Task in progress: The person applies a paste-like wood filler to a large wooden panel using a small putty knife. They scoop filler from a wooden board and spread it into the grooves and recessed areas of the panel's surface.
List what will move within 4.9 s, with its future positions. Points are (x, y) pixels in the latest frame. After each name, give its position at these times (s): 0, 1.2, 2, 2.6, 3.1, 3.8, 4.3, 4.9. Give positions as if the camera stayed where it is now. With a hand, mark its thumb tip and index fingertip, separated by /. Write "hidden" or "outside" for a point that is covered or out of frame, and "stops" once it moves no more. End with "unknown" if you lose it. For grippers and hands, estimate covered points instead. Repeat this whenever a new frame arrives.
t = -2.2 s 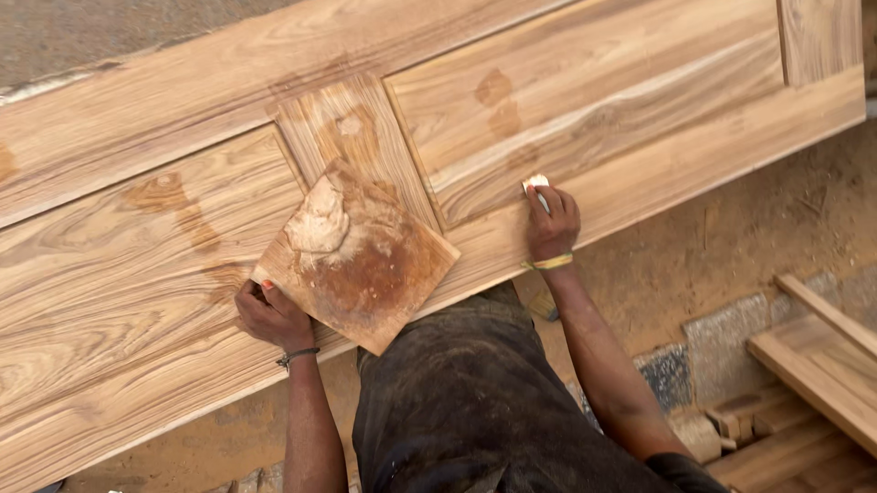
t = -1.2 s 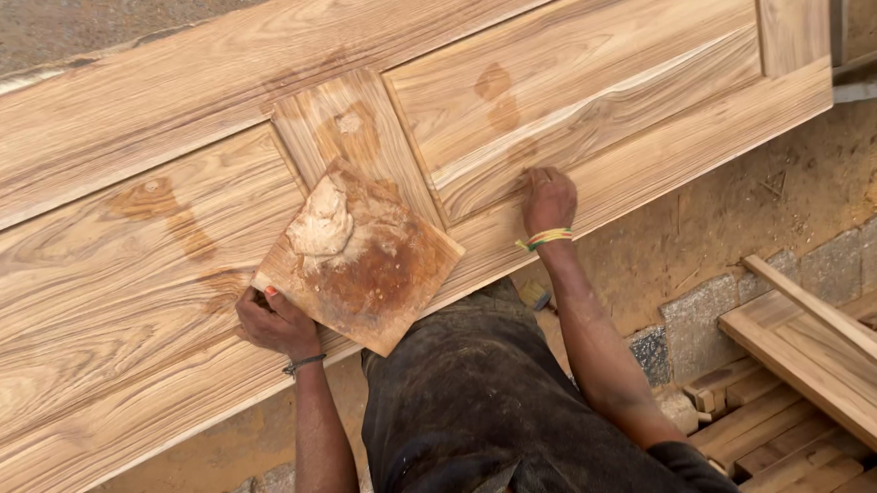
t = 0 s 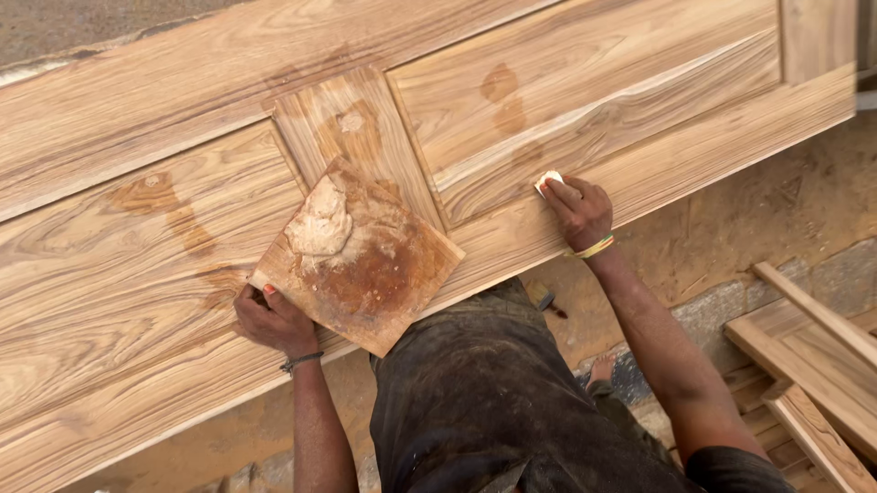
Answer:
square wooden board with filler: (356, 256) (324, 236) (366, 242) (351, 253) (353, 253) (363, 251) (369, 241) (384, 245)
small putty knife: (550, 183) (600, 136) (367, 224) (358, 220) (376, 218) (380, 200) (533, 195) (564, 210)
left hand: (267, 284)/(258, 285) (237, 274)/(235, 269) (278, 262)/(262, 253) (274, 266)/(254, 260) (273, 264)/(255, 258) (276, 255)/(258, 250) (284, 254)/(262, 249) (303, 272)/(281, 261)
right hand: (559, 198)/(546, 184) (609, 135)/(593, 137) (387, 223)/(367, 225) (376, 220)/(355, 222) (389, 225)/(375, 223) (389, 205)/(381, 200) (537, 197)/(535, 176) (561, 220)/(565, 203)

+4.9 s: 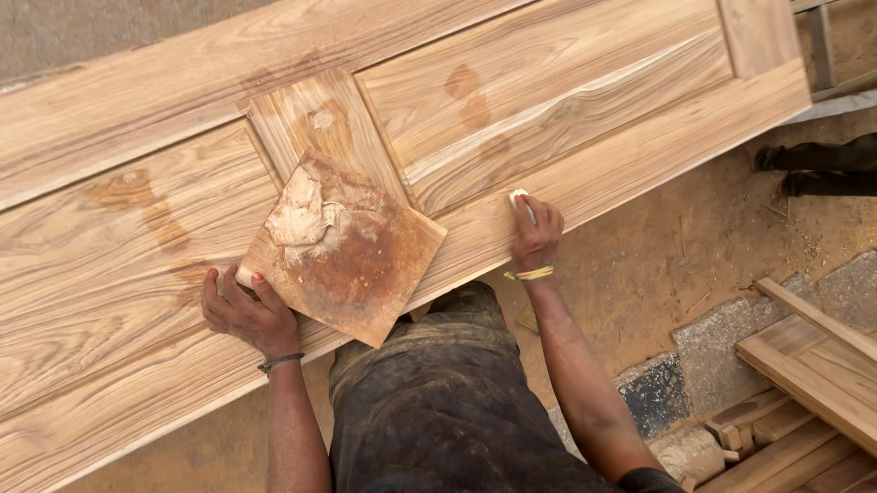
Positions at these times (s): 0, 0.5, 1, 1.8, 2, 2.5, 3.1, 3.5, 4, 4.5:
square wooden board with filler: (341, 249) (342, 244) (338, 226) (348, 200) (345, 194) stops
small putty knife: (521, 201) (497, 240) (547, 192) (486, 278) (526, 240) (492, 250) (495, 263) (497, 253) (515, 265) (532, 216)
left hand: (254, 277)/(234, 270) (244, 259)/(231, 254) (234, 239)/(223, 232) (236, 201)/(225, 194) (236, 199)/(222, 190) (231, 205)/(219, 191) (232, 206)/(220, 193) (230, 200)/(219, 188) stops
right hand: (519, 213)/(520, 194) (497, 260)/(489, 236) (549, 208)/(546, 198) (493, 283)/(485, 270) (532, 248)/(528, 235) (493, 250)/(495, 248) (509, 275)/(490, 262) (509, 264)/(493, 255) (525, 280)/(508, 264) (535, 227)/(532, 213)

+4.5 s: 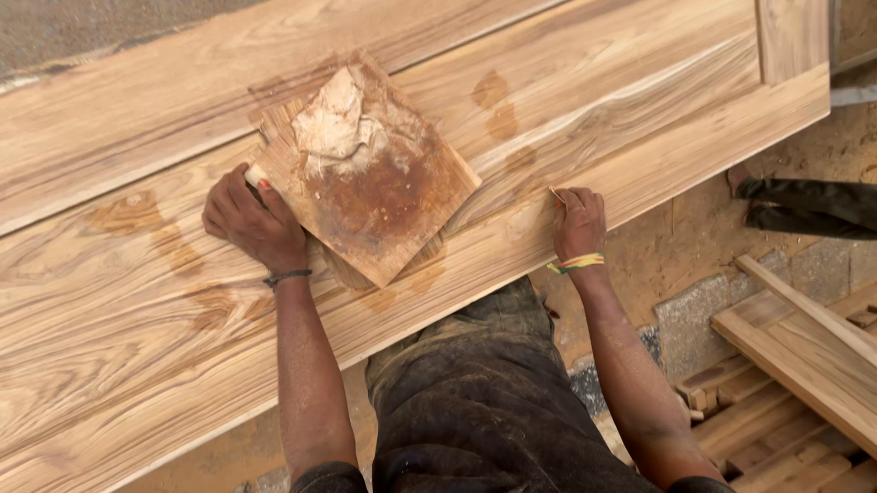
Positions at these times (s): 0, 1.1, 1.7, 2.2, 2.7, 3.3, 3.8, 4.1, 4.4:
square wooden board with filler: (367, 170) (369, 167) (365, 167) (363, 168) (318, 181) stops
small putty knife: (558, 196) (515, 247) (526, 250) (543, 221) (524, 223) (432, 246) (481, 220) (524, 222) (416, 244)
left hand: (257, 180)/(245, 167) (263, 177)/(248, 163) (256, 174)/(238, 160) (255, 182)/(228, 166) (248, 316)/(217, 316) (471, 334)/(462, 333) (511, 317)/(505, 320) (516, 320)/(510, 322) (511, 326)/(505, 329)
right hand: (560, 207)/(558, 193) (517, 244)/(513, 244) (537, 249)/(526, 238) (550, 234)/(539, 222) (538, 233)/(527, 225) (454, 230)/(437, 243) (494, 212)/(483, 225) (518, 216)/(515, 226) (422, 237)/(420, 246)

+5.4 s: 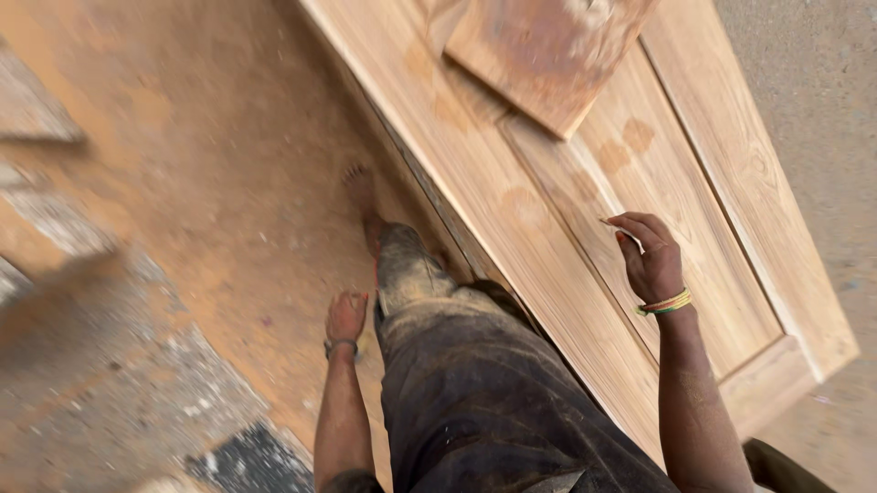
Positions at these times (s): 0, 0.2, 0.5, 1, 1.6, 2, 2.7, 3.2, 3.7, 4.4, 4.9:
square wooden board with filler: (545, 52) (545, 52) (545, 52) (545, 52) (549, 30) (536, 26) (540, 7) stops
small putty knife: (612, 226) (634, 167) (592, 47) outside (616, 96) (526, 108) (645, 269) (611, 261) (628, 255) (596, 265) (616, 268)
left hand: (366, 292)/(357, 290) (359, 238)/(346, 230) (428, 99)/(397, 29) (460, 95)/(472, 13) (465, 88)/(484, 10) (450, 77)/(466, 25) (494, 160)/(507, 111) (493, 147)/(482, 117) (490, 134)/(479, 108) (492, 138)/(483, 114) (492, 155)/(488, 130)
right hand: (618, 235)/(611, 222) (631, 174)/(629, 157) (595, 62)/(599, 41) (583, 5)/outside (624, 101)/(622, 93) (538, 112)/(535, 109) (642, 274)/(650, 266) (609, 265)/(614, 254) (624, 263)/(627, 251) (594, 277)/(600, 264) (622, 273)/(624, 269)

